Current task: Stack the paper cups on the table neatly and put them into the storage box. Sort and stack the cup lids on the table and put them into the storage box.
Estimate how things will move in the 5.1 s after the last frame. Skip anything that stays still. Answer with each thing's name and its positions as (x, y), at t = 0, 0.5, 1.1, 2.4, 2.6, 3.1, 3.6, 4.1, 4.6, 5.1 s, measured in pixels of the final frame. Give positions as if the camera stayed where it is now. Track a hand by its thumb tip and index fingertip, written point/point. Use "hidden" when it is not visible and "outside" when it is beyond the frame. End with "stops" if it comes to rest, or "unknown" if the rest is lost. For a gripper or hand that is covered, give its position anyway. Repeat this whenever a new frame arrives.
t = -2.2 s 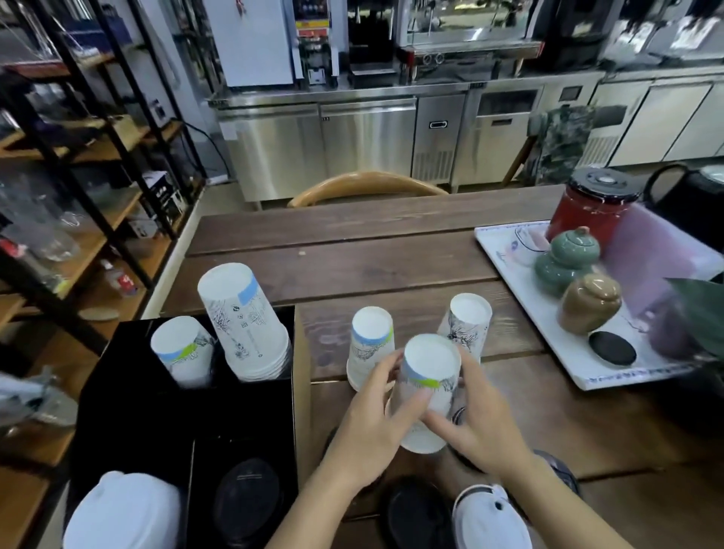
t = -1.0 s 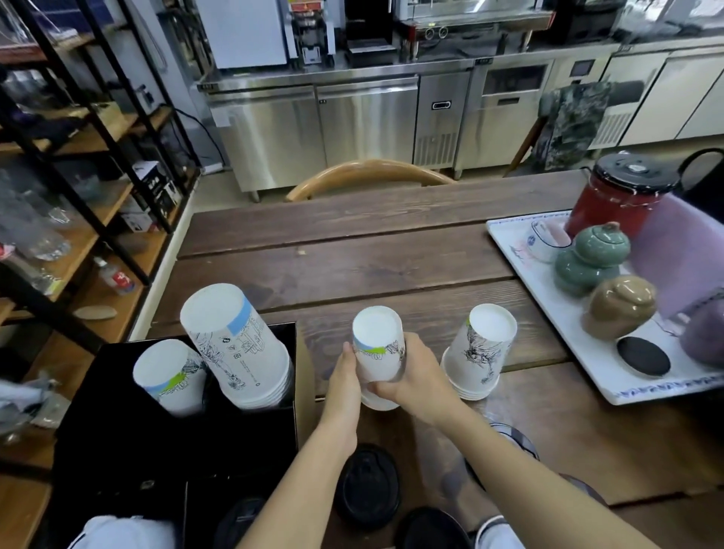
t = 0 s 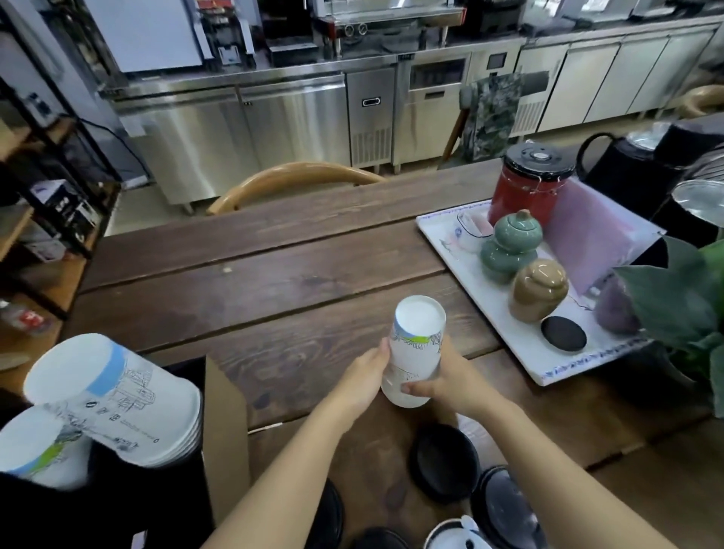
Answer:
white paper cup with green and blue band: (415, 345) (411, 285) outside (68, 365) stops
white paper cups with black drawing: (405, 394) (392, 361) outside hidden hidden hidden hidden hidden hidden hidden
black cup lid: (309, 518) (309, 518) (309, 518) (309, 518) (309, 518) (310, 519) (421, 458) (496, 450) (511, 447) (521, 441)
black cup lid: (445, 462) (445, 462) (445, 462) (445, 462) (445, 462) (445, 462) (445, 462) (445, 462) (453, 465) (463, 461)
left hand: (388, 333)/(403, 340) (377, 298)/(375, 282) outside (260, 507)/(208, 453) (310, 529)/(244, 506) (302, 524)/(285, 500) (403, 446)/(375, 425) (427, 461)/(422, 410) (455, 493)/(438, 418) (463, 485)/(452, 403)
right hand: (402, 392)/(409, 343) (375, 358)/(392, 302) outside/(1, 172) (254, 473)/(287, 378) (279, 518)/(309, 425) (315, 509)/(317, 467) (429, 452)/(442, 434) (495, 446)/(497, 424) (507, 442)/(512, 417) (518, 433)/(518, 416)

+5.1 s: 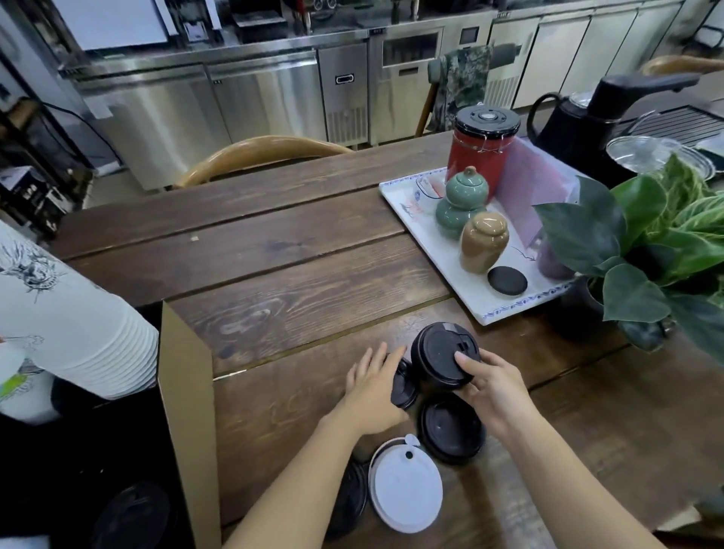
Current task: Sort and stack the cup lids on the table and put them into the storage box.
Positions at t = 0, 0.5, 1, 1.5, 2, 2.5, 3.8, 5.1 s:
black cup lid: (445, 354) (416, 366) (381, 382) (387, 390) (387, 390) (387, 390) hidden hidden
black cup lid: (402, 383) (379, 389) (383, 418) (383, 418) (383, 418) (383, 418) hidden hidden
black cup lid: (451, 427) (451, 427) (451, 427) (451, 427) (454, 426) (458, 407) (365, 376) (380, 386)
left hand: (408, 409)/(401, 341) (401, 400)/(357, 357) (359, 375)/(360, 377) (362, 374)/(340, 360) (456, 444)/(441, 394) (446, 401)/(434, 390) (351, 372)/(340, 360) outside/(358, 448)
right hand: (453, 357)/(455, 346) (428, 365)/(425, 350) (394, 376)/(388, 365) (411, 360)/(429, 340) (460, 427)/(470, 422) (463, 398)/(467, 377) (382, 372)/(387, 360) (386, 396)/(374, 383)

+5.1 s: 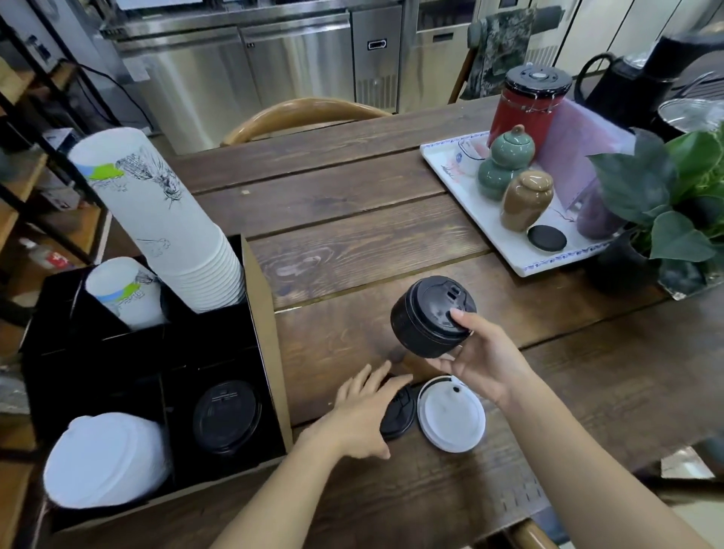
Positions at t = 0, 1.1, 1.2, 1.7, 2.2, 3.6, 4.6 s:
black cup lid: (439, 309) (389, 366) (386, 371) (379, 402) (376, 393) (201, 406) (203, 409)
black cup lid: (395, 411) (375, 423) (375, 423) (376, 429) (378, 434) hidden hidden
left hand: (387, 449)/(409, 371) (361, 354)/(366, 358) (361, 363)/(361, 363) (373, 388)/(354, 387) (372, 382)/(366, 387) (179, 396)/(193, 400) (450, 416)/(410, 381)
right hand: (445, 317)/(430, 310) (395, 372)/(391, 349) (392, 373)/(388, 354) (379, 394)/(377, 382) (366, 377)/(373, 370) (194, 390)/(230, 371) (464, 429)/(487, 400)

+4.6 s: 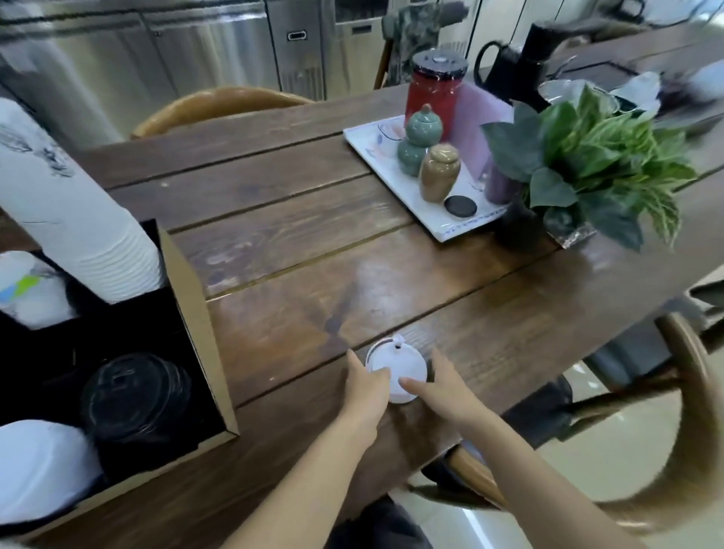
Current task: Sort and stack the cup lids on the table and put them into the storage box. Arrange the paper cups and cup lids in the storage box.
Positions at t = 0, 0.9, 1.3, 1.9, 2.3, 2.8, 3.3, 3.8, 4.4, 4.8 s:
white paper cup with green and blue band: (40, 172) (40, 172) (40, 172) (40, 172) (40, 172) (40, 172) (10, 172) (39, 180) (26, 179) (26, 179)
white cup lid: (397, 369) (68, 361) outside outside outside stops
left hand: (385, 368)/(348, 345) (32, 339)/(14, 347) outside outside outside outside (51, 210)/outside (42, 218)/(4, 186) outside outside/(7, 265)
right hand: (398, 377)/(418, 351) (109, 326)/(118, 316) outside outside/(18, 424) (15, 426)/(35, 408) (89, 253)/(99, 219) (65, 285)/(52, 186) (86, 295)/(100, 217) (19, 348)/(6, 279) (16, 350)/(19, 279)

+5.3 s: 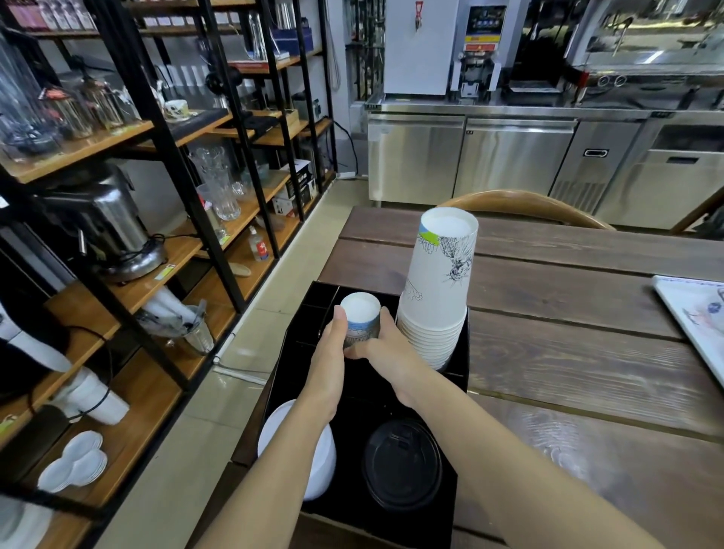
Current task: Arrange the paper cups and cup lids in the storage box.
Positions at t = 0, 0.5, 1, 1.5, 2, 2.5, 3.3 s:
left hand: (344, 304)/(363, 310) (373, 386)/(371, 373) (387, 431)/(384, 420) (388, 427)/(379, 429) (373, 433)/(375, 433) (285, 415)/(283, 392) (285, 436)/(292, 400)
right hand: (342, 358)/(363, 317) (405, 397)/(408, 374) (420, 441)/(429, 428) (421, 435)/(439, 470) (420, 436)/(431, 447) (355, 425)/(344, 396) (323, 468)/(305, 418)

